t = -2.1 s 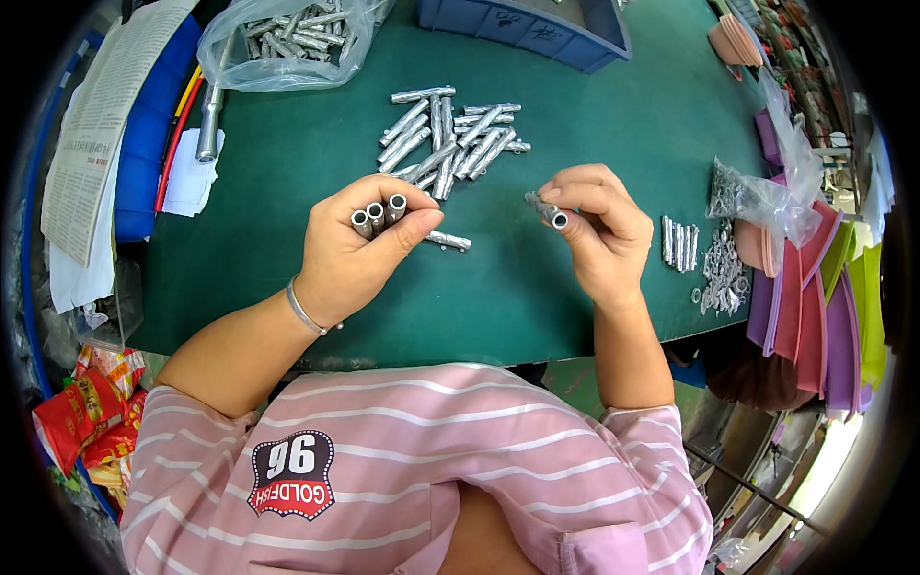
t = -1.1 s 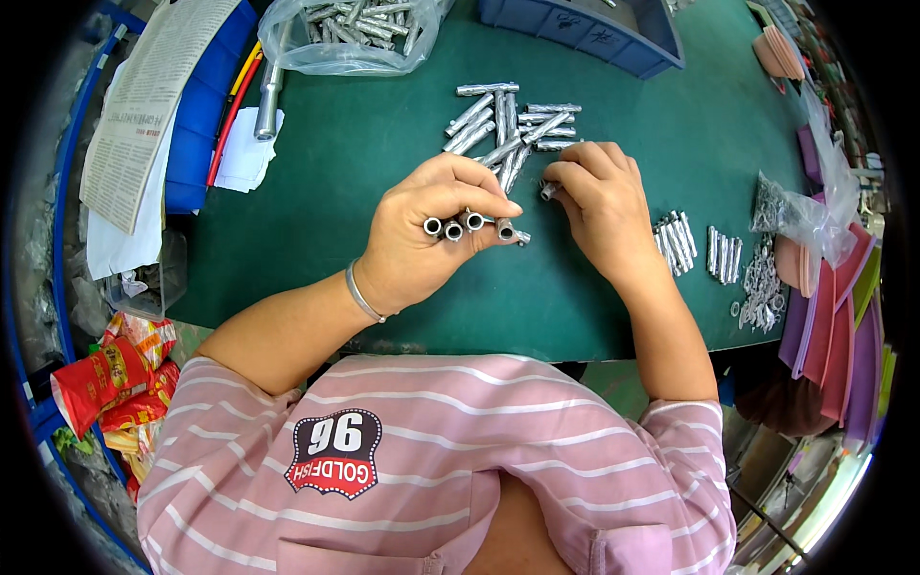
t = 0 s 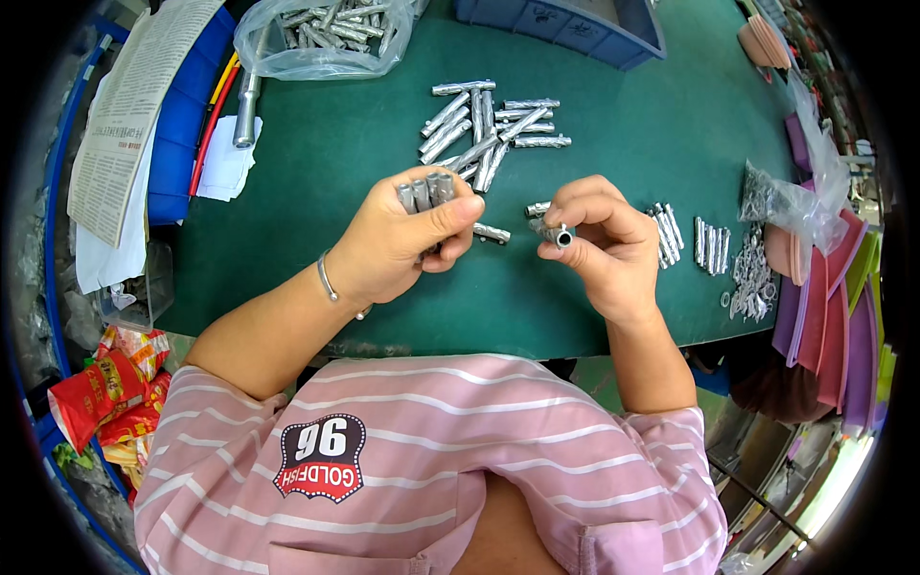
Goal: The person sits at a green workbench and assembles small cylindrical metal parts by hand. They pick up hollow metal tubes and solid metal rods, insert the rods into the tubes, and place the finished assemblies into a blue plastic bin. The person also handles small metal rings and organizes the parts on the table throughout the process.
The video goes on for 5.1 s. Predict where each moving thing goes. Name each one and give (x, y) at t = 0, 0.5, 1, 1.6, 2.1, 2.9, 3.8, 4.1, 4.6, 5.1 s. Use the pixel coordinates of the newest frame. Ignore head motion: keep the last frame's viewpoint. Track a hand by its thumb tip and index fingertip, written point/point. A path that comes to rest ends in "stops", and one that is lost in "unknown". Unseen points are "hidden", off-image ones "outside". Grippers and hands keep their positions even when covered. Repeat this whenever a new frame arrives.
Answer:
bunch of metal tubes: (427, 198) (434, 216) (414, 229) (387, 208) (392, 205) (417, 209) (428, 231) (425, 233) (405, 193) (432, 200)
hollow metal tube: (446, 191) (461, 214) (441, 224) (405, 201) (410, 198) (442, 198) (457, 224) (453, 224) hidden hidden
hollow metal tube: (555, 234) (496, 222) (534, 243) (745, 233) (722, 239) (726, 250) stops
hollow metal tube: (539, 208) (539, 208) (539, 208) (539, 208) (539, 208) (535, 212) (499, 235) (493, 231) hidden hidden
hollow metal tube: (490, 233) (490, 233) (490, 233) (490, 233) (490, 233) (490, 233) hidden hidden (525, 217) (490, 217)
left hand: (475, 200)/(468, 214) (490, 234)/(487, 212) (478, 241)/(472, 220) (443, 213)/(438, 206) (445, 208)/(439, 201) (473, 217)/(467, 203) (487, 238)/(482, 217) (483, 235)/(481, 209) (431, 164)/(457, 165) (485, 216)/(486, 210)
right hand: (542, 254)/(552, 223) (500, 253)/(515, 224) (525, 255)/(538, 225) (734, 240)/(739, 229) (718, 250)/(722, 253) (545, 220)/(546, 204) (486, 237)/(490, 215) (500, 225)/(505, 214) (517, 223)/(527, 201) (521, 221)/(516, 195)

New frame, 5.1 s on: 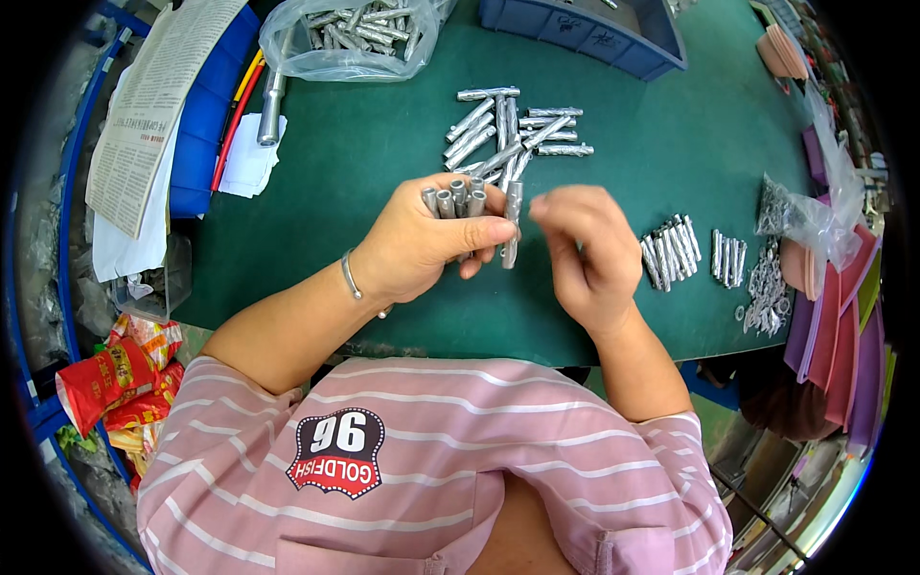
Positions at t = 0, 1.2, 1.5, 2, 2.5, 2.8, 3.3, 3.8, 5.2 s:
bunch of metal tubes: (456, 206) (451, 206) (462, 228) (457, 187) (475, 197) (479, 199) (476, 198) (482, 193) (497, 194)
hollow metal tube: (512, 224) (538, 230) (502, 227) hidden hidden hidden hidden hidden hidden
left hand: (508, 223)/(509, 217) (501, 225)/(493, 208) (509, 242)/(507, 213) (404, 121)/(492, 124) (388, 132)/(498, 124) (394, 134)/(502, 122) (397, 130)/(505, 119) (392, 127)/(506, 121) (385, 123)/(517, 121)
right hand: (542, 229)/(539, 203) (533, 248)/(587, 190) (526, 235)/(528, 215) (520, 217)/(504, 195) (531, 214)/(540, 188) (545, 202)/(545, 181) (531, 227)/(546, 202) (526, 221)/(541, 205) (519, 237)/(527, 213)

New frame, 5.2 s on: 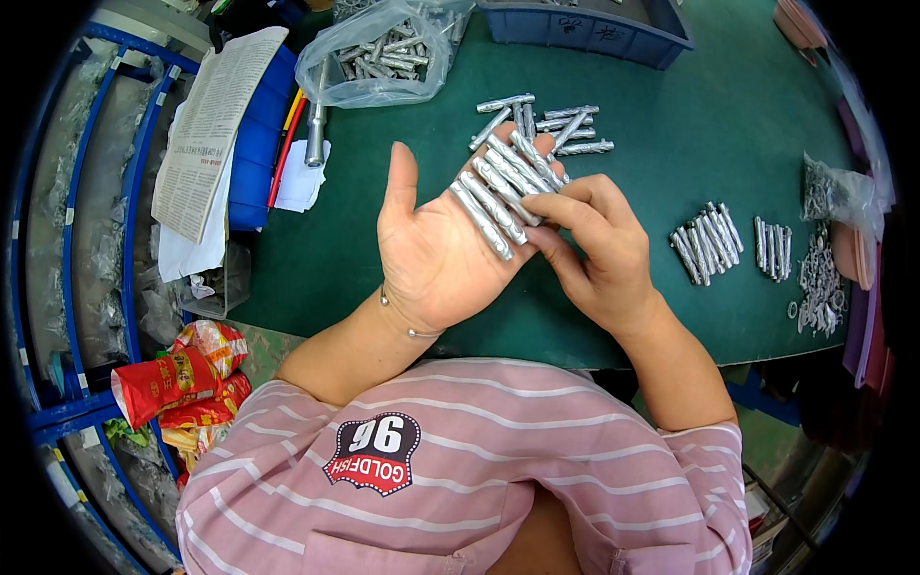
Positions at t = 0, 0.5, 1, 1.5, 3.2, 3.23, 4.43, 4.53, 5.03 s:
bunch of metal tubes: (506, 191) (509, 187) (507, 186) (509, 188) (507, 187) (505, 185) (519, 211) (519, 213) (515, 188)
left hand: (397, 138)/(518, 122) (398, 141)/(519, 122) (399, 145)/(510, 124) (405, 146)/(519, 131) (463, 171)/(523, 135) (481, 184)/(524, 134) (516, 190)/(534, 155) (507, 185)/(529, 157) (460, 138)/(525, 129)
right hand: (536, 233)/(536, 207) (556, 205)/(564, 200) (548, 213)/(565, 196) (532, 247)/(523, 224) (525, 239)/(533, 222) (525, 238)/(534, 223) (561, 235)/(548, 211) (563, 238)/(546, 217) (535, 250)/(540, 200)

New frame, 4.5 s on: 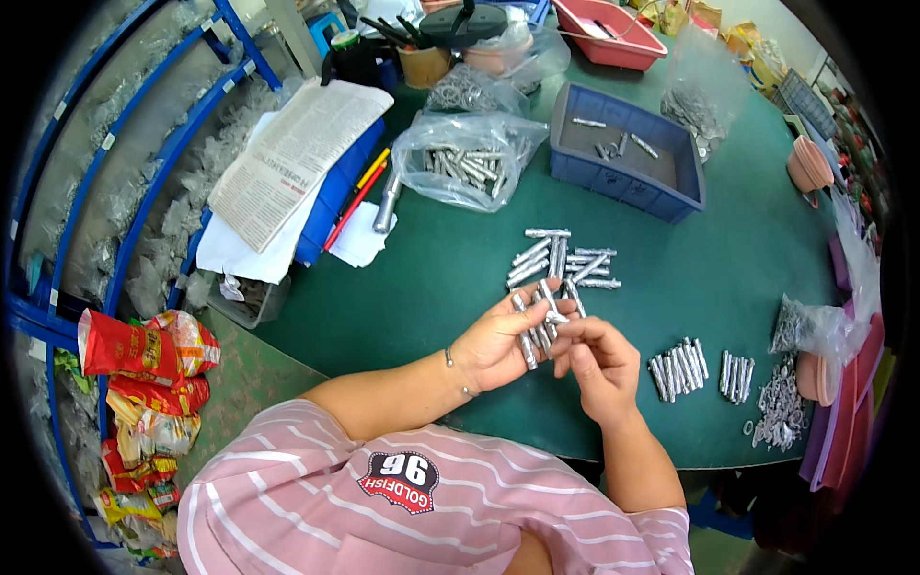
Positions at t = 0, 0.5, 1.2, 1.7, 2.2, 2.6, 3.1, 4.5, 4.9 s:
bunch of metal tubes: (542, 322) (547, 304) (551, 289) (552, 290) (551, 292) (549, 296) (526, 298) stops
clear plastic bag of metal parts: (463, 161) (463, 161) (463, 161) (463, 161) (463, 161) (463, 161) (484, 157) (463, 160) (463, 160)
left hand: (538, 298)/(558, 281) (513, 253)/(562, 259) (490, 243)/(557, 251) (488, 242)/(555, 249) (491, 244)/(557, 251) (517, 263)/(560, 265) (471, 114)/(473, 109) (541, 297)/(533, 268) (532, 326)/(532, 277)
right hand: (573, 347)/(564, 329) (547, 352)/(564, 316) (568, 329)/(582, 316) (565, 331)/(590, 309) (563, 330)/(580, 314) (560, 337)/(570, 322) (612, 315)/(611, 313) (586, 318)/(593, 310) (578, 312)/(588, 266)

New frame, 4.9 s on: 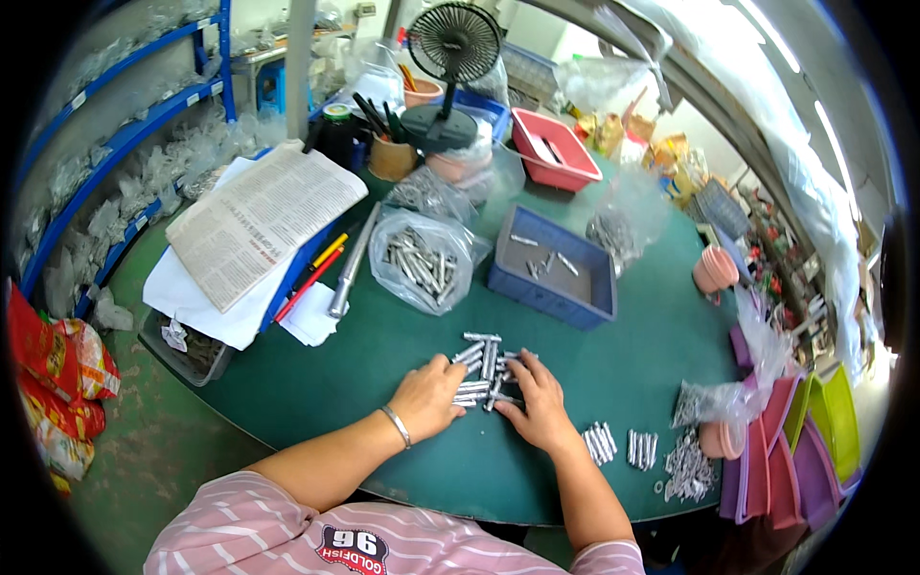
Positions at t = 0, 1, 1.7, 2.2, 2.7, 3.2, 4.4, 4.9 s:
hollow metal tube: hidden (511, 396) (510, 399) (514, 413) (530, 436) (536, 423) (516, 439) (457, 377)
left hand: (460, 415)/(462, 373) (473, 382)/(472, 364) (500, 446)/(495, 442) (579, 541)/(571, 537) (643, 526)/(624, 545) (612, 561)/(615, 537) (519, 445)/(524, 420) (480, 377)/(479, 376)
right hand: (500, 404)/(512, 366) (520, 402)/(527, 396) (516, 411)/(520, 404) (518, 429)/(518, 421) (525, 440)/(528, 428) (541, 430)/(542, 396) (543, 428)/(527, 434) (521, 396)/(522, 391)

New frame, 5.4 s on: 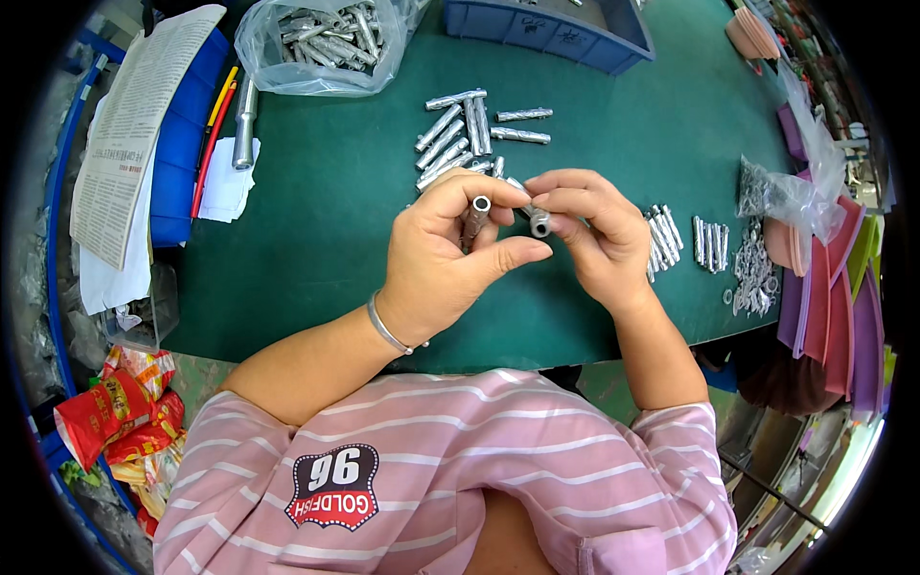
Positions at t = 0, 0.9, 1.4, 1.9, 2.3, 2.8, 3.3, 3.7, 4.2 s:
hollow metal tube: (476, 220) (483, 206) (458, 198) (433, 173) (414, 158) (430, 170) (421, 163) (433, 173) (464, 195)
hollow metal tube: (533, 214) (543, 228) (743, 222) hidden hidden hidden hidden hidden hidden
hollow metal tube: (520, 135) (520, 135) (520, 135) (520, 135) (511, 132) (548, 188) (533, 178) stops
hollow metal tube: (525, 114) (525, 114) (525, 114) (525, 114) (525, 114) (525, 114) (516, 116) (538, 147) (508, 184)
left hand: (533, 246)/(521, 203) (506, 213)/(518, 208) (488, 203)/(498, 196) (462, 174)/(475, 163) (443, 153)/(455, 145) (459, 167)/(471, 159) (453, 161)/(464, 149) (464, 166)/(476, 160) (515, 199)/(512, 189)
right hand: (542, 218)/(542, 203) (546, 243)/(578, 204) (740, 225)/(749, 217) (740, 221)/(740, 212) (536, 142)/(534, 132) (545, 184)/(542, 166) (538, 122)/(531, 110) (541, 158)/(534, 142) (552, 216)/(548, 189)

